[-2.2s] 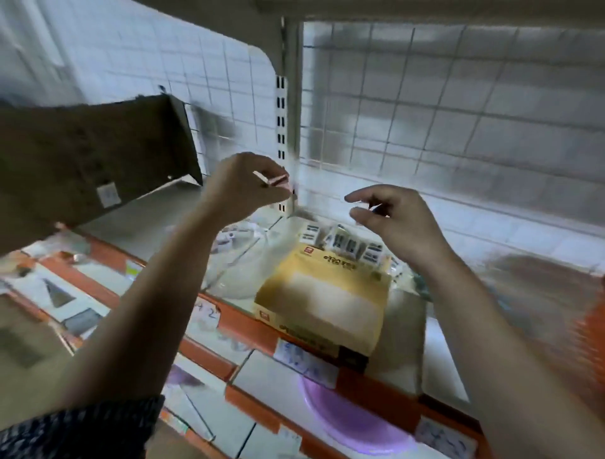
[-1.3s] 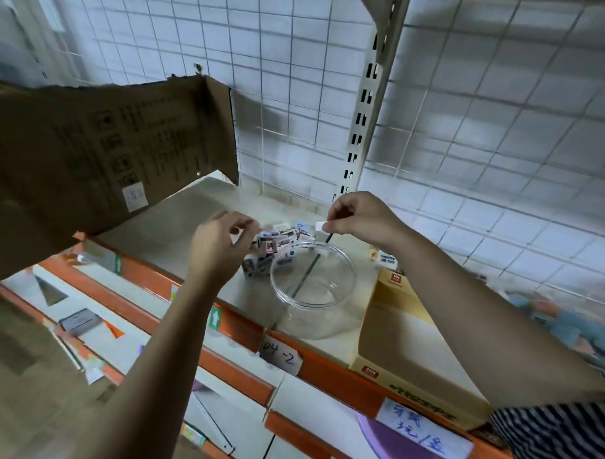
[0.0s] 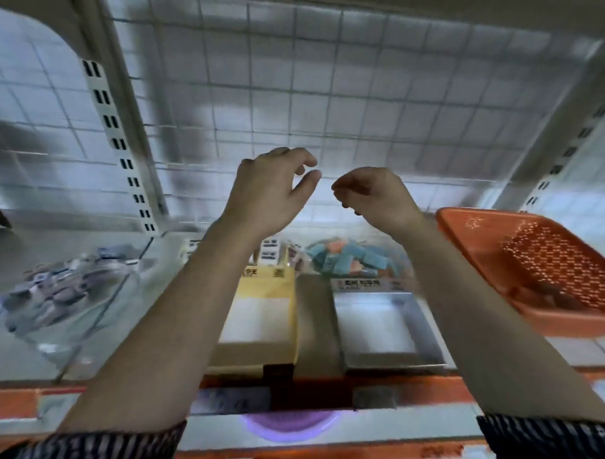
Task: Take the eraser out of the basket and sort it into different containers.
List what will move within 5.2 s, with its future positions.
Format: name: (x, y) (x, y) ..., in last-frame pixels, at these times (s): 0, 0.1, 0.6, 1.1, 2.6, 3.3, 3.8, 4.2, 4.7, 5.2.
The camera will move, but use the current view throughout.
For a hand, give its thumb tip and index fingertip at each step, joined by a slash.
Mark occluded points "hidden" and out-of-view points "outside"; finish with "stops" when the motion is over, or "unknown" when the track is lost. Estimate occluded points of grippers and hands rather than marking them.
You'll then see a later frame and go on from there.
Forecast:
orange eraser: hidden hidden hidden hidden (525, 234) (338, 245) (331, 257) stops
orange eraser: hidden hidden hidden hidden (542, 222) (429, 226) (362, 251) (345, 258) stops
left hand: (317, 170)/(315, 163) (372, 178)/(368, 172) (538, 230)/(520, 229) (539, 240)/(534, 241) (517, 230)/(518, 233) (340, 240)/(335, 239) (338, 222)/(335, 225) (344, 216)/(346, 226) (507, 234)/(502, 236) (539, 246)/(536, 250)
right hand: (339, 190)/(332, 192) (390, 193)/(383, 197) (542, 259)/(536, 257) (537, 290)/(528, 288) (554, 210)/(543, 213) (431, 215)/(431, 211) (367, 245)/(370, 238) (371, 224)/(370, 224) (534, 238)/(533, 243) (550, 281)/(533, 277)

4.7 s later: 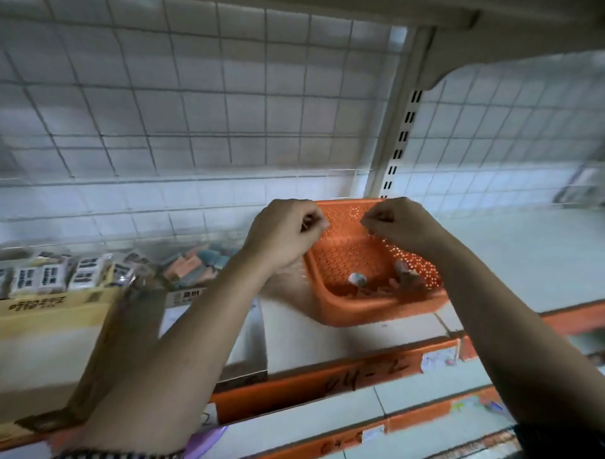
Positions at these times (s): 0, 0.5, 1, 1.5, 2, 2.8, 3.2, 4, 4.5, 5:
small white and blue sleeved eraser: hidden hidden (396, 266) (413, 226) (412, 228) (290, 217) (273, 228) (77, 232) outside outside
orange eraser: hidden hidden hidden hidden hidden (220, 227) (207, 250) (202, 267) stops
left hand: (326, 222)/(324, 224) (373, 229)/(371, 233) (374, 231)/(374, 235) (405, 264)/(401, 268) (408, 265)/(405, 275) (216, 223)/(219, 207) (206, 245)/(205, 239) outside outside outside
right hand: (365, 222)/(367, 227) (396, 260)/(386, 258) (392, 261)/(389, 257) (417, 215)/(415, 218) (415, 216)/(413, 217) (285, 231)/(287, 213) (266, 234)/(267, 227) (76, 239)/(59, 229) outside outside

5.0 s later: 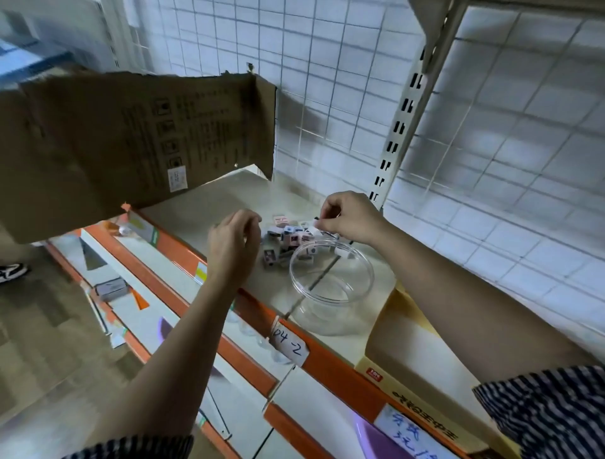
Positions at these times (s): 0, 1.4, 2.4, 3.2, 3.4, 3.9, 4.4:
left hand: (252, 221)/(258, 225) outside outside outside outside outside outside
right hand: (316, 225)/(323, 222) outside outside outside outside outside outside

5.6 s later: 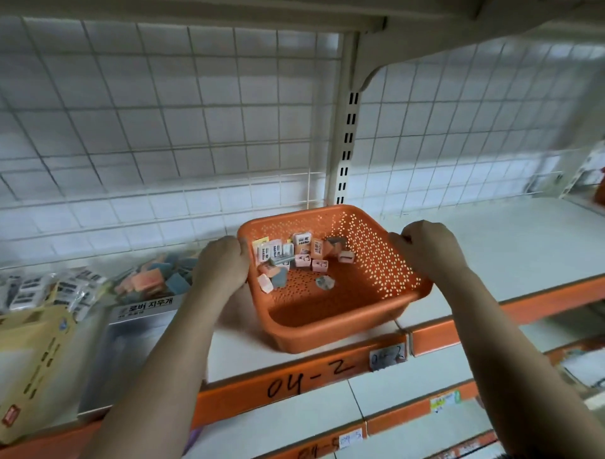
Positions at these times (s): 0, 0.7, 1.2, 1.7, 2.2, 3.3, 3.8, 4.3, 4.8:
bunch of plastic-wrapped white erasers: (269, 250) (269, 250) (269, 250) (265, 249) (334, 213) (356, 225) (188, 225) (8, 276) outside
plastic-wrapped white eraser: (302, 242) (302, 242) (302, 242) (302, 242) (302, 242) (299, 225) (109, 229) outside outside
left hand: (244, 229)/(239, 252) (244, 228)/(230, 252) (234, 237)/(224, 247) (231, 240)/(226, 255) (260, 219)/(260, 219) (296, 218)/(292, 215) (92, 214)/(99, 217) outside outside
right hand: (391, 232)/(414, 255) (380, 227)/(396, 237) (276, 240)/(282, 238) (265, 254)/(264, 239) (329, 210)/(341, 209) (350, 214)/(362, 222) (178, 221)/(179, 205) outside outside

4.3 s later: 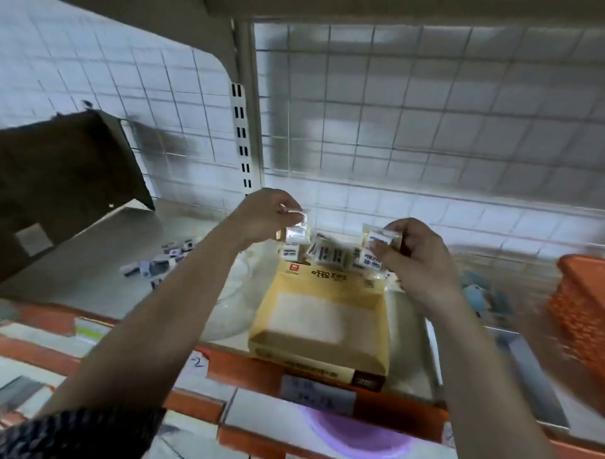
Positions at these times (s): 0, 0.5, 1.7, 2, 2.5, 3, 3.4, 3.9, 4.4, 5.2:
bunch of plastic-wrapped white erasers: (376, 248) (357, 252) (356, 259) stops
plastic-wrapped white eraser: (297, 232) (295, 248) (299, 240) stops
teal eraser: hidden hidden hidden hidden hidden hidden outside outside outside (529, 276)
orange eraser with printed label: (588, 324) (588, 324) (588, 324) (588, 324) (588, 324) (588, 324) (588, 324) outside outside (462, 274)
left hand: (301, 215)/(298, 213) (301, 243)/(297, 238) (339, 206)/(333, 211) (473, 242)/(465, 237) outside outside outside (603, 343)/(600, 322) outside (455, 264)/(459, 269)
right hand: (371, 242)/(382, 235) (344, 247)/(354, 230) (376, 213)/(376, 214) (530, 233)/(524, 235) outside (604, 315)/(604, 311) outside outside outside (539, 278)/(538, 271)

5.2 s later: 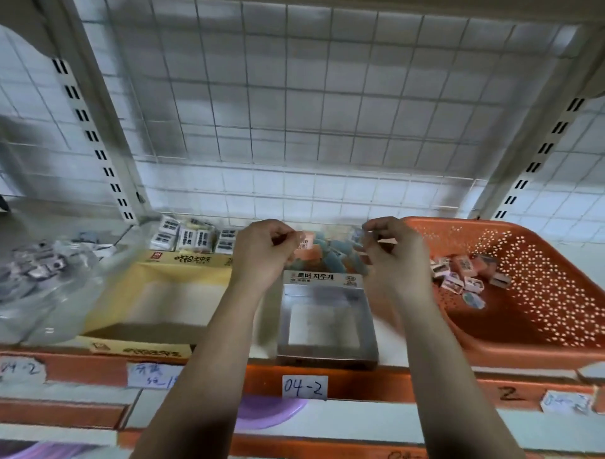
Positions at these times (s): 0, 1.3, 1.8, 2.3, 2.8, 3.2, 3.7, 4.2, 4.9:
orange eraser with printed label: (304, 241) hidden (327, 246) (327, 246) (327, 246) hidden hidden hidden hidden
small pink sleeved eraser: (453, 284) (453, 284) (453, 284) (453, 284) (450, 255) (448, 228) (215, 199) outside hidden
small pink and white eraser: hidden hidden hidden (485, 268) (531, 275) (517, 246) (275, 228) (106, 240) (27, 239)
left hand: (302, 234)/(301, 238) (336, 241)/(328, 233) (427, 227)/(424, 230) (455, 248)/(458, 246) (445, 274)/(455, 266) (451, 238)/(456, 229) (227, 208)/(233, 198) (18, 220)/(16, 214) outside
right hand: (368, 238)/(363, 232) (450, 226)/(442, 216) (461, 277)/(457, 270) (478, 279)/(494, 269) (519, 282)/(542, 280) (500, 251)/(516, 252) (275, 225)/(278, 219) (113, 240)/(119, 234) (42, 236)/(39, 233)

